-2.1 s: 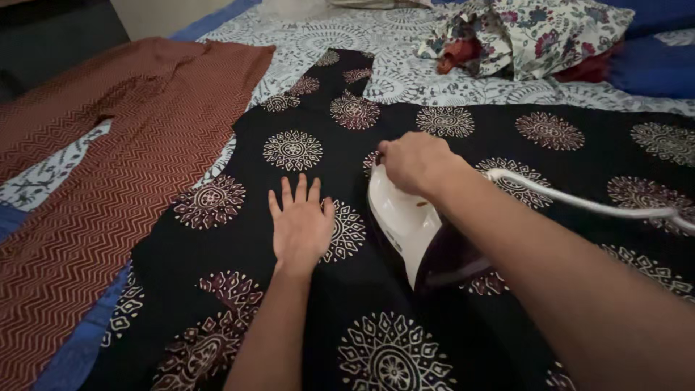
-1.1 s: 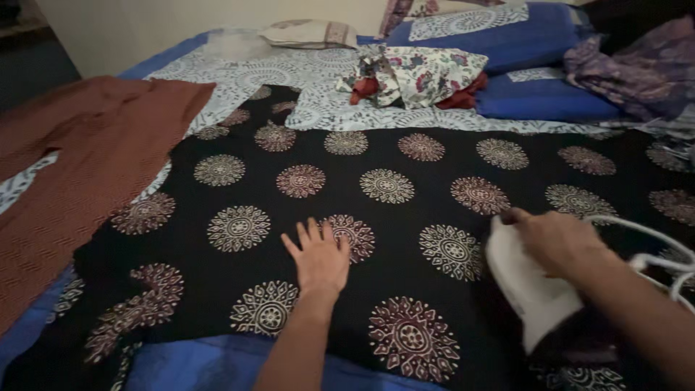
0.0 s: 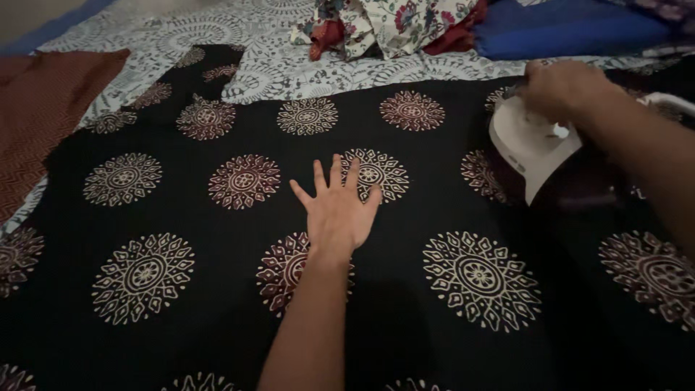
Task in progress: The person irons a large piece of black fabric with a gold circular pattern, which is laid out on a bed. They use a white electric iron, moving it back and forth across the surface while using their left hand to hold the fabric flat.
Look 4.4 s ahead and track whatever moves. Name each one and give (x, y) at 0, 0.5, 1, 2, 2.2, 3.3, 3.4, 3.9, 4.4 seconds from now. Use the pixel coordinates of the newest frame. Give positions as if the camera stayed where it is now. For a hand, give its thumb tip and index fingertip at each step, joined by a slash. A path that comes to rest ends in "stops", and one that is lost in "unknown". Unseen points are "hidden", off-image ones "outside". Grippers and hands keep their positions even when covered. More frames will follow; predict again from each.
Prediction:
white and purple electric iron: (548, 147) (572, 195) (681, 354) (513, 203) (517, 215) outside outside outside outside
left hand: (375, 188)/(352, 158) (380, 201)/(358, 171) (384, 268)/(358, 227) (385, 273)/(365, 232) (381, 273)/(363, 234) (138, 377)/(127, 324) (129, 384)/(118, 332) outside/(78, 363) outside/(89, 359)
right hand: (516, 92)/(531, 77) (537, 131)/(537, 122) (608, 249)/(590, 212) (468, 140)/(470, 125) (466, 150)/(466, 135) (420, 386)/(462, 372) (354, 386)/(411, 375) outside outside

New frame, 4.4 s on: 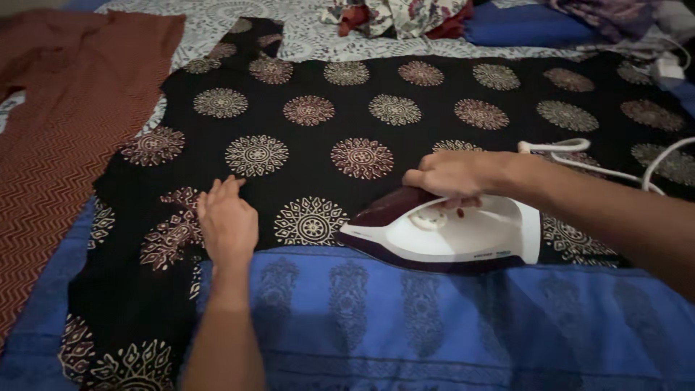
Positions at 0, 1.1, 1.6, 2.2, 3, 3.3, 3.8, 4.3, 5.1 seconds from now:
white and purple electric iron: (447, 228) (420, 252) (576, 257) outside outside outside outside (626, 201) (566, 194)
left hand: (237, 195)/(238, 179) (244, 216)/(221, 191) (306, 185)/(295, 175) (483, 199)/(468, 172) (464, 200)/(457, 177) unknown
right hand: (410, 179)/(435, 203) (384, 208)/(395, 211) (537, 203)/(565, 220) (663, 199)/outside (664, 201)/(693, 218) outside outside (602, 145)/(609, 155) (549, 144)/(559, 138)

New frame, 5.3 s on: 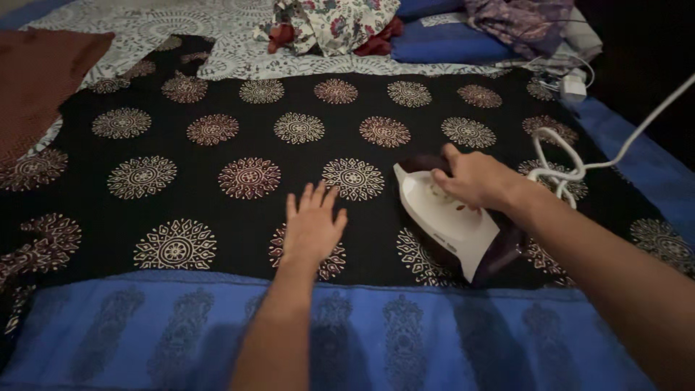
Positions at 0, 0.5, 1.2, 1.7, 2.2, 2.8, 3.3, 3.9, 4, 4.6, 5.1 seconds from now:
white and purple electric iron: (456, 217) (446, 210) (415, 169) (411, 201) (360, 199) (286, 146) (268, 171) (245, 177) (236, 164) (231, 154) (212, 198)
left hand: (343, 211)/(331, 185) (282, 201)/(264, 177) (260, 191)/(243, 169) (235, 204)/(220, 181) (203, 206)/(180, 184) (147, 189)/(121, 168) (144, 190)/(121, 170) (141, 188)/(118, 170) (140, 188)/(118, 169) (137, 185)/(115, 167) (137, 196)/(123, 175)
right hand: (435, 173)/(449, 160) (419, 159)/(441, 149) (389, 125)/(402, 118) (385, 153)/(397, 134) (329, 154)/(335, 143) (249, 102)/(265, 92) (225, 130)/(240, 119) (199, 131)/(219, 124) (192, 121)/(211, 114) (187, 110)/(199, 107) (157, 154)/(169, 140)

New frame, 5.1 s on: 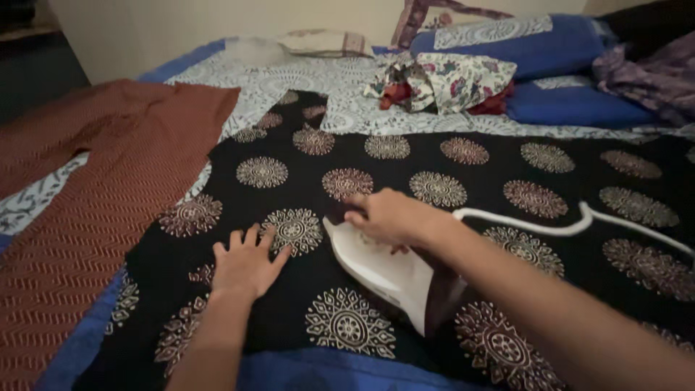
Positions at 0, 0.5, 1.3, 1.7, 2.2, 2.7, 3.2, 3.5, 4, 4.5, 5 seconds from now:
white and purple electric iron: (393, 266) (351, 226) (346, 241) (353, 268) (312, 221) (317, 230) (395, 268) (451, 282) (564, 282) (656, 303) outside
left hand: (287, 250)/(270, 226) (234, 244)/(210, 222) (227, 243)/(205, 219) (226, 242)/(207, 218) (228, 242)/(206, 219) (225, 249)/(204, 224) (289, 257)/(275, 232) (359, 267)/(341, 240) (428, 273)/(410, 243) (524, 273)/(508, 243) (566, 271)/(547, 240)
right hand: (350, 217)/(348, 201) (318, 179)/(333, 176) (306, 194)/(316, 190) (307, 217)/(320, 206) (280, 176)/(293, 172) (280, 183)/(290, 179) (360, 215)/(370, 206) (417, 223)/(430, 215) (533, 225)/(546, 218) (632, 241)/(645, 236) outside

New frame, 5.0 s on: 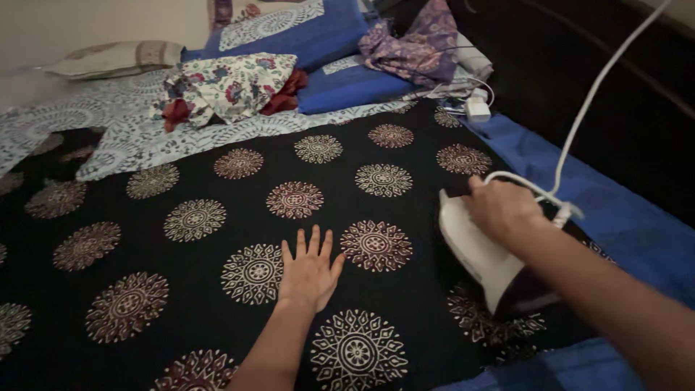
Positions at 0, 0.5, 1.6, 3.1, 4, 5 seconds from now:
white and purple electric iron: (497, 250) (582, 246) (398, 254) (335, 262) (298, 210) (262, 163)
left hand: (341, 257)/(327, 230) (342, 258)/(327, 231) (276, 258)/(260, 233) (249, 242)/(230, 220) (179, 246)/(165, 221) (140, 217)/(131, 195)
right hand: (463, 199)/(480, 193) (550, 191)/(569, 185) (359, 206)/(362, 189) (293, 212)/(299, 196) (261, 170)/(277, 159) (237, 128)/(257, 125)

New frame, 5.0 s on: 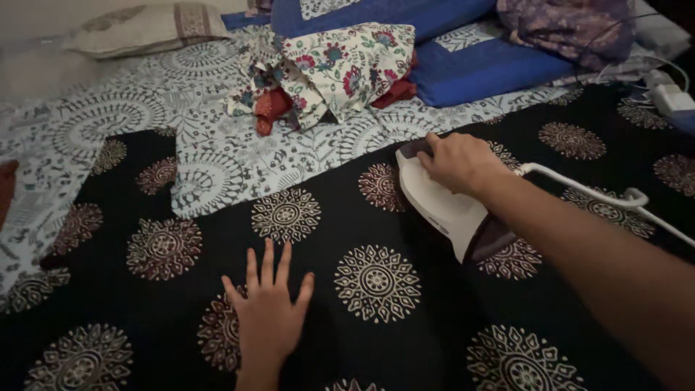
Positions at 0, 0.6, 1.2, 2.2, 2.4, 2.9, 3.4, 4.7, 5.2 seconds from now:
white and purple electric iron: (453, 202) (467, 237) (487, 304) (672, 216) outside outside (678, 299) (662, 222) (653, 259)
left hand: (311, 277)/(286, 242) (311, 270)/(288, 238) (313, 284)/(289, 252) (520, 207)/(517, 180) (531, 196)/(533, 163) (524, 197)/(527, 166) (525, 195)/(528, 165) (520, 198)/(524, 165) (517, 198)/(521, 165)
right hand: (421, 154)/(437, 146) (436, 186)/(452, 173) (485, 249)/(507, 219) outside outside outside (693, 240)/outside (665, 160)/(689, 173) (644, 193)/(673, 201)

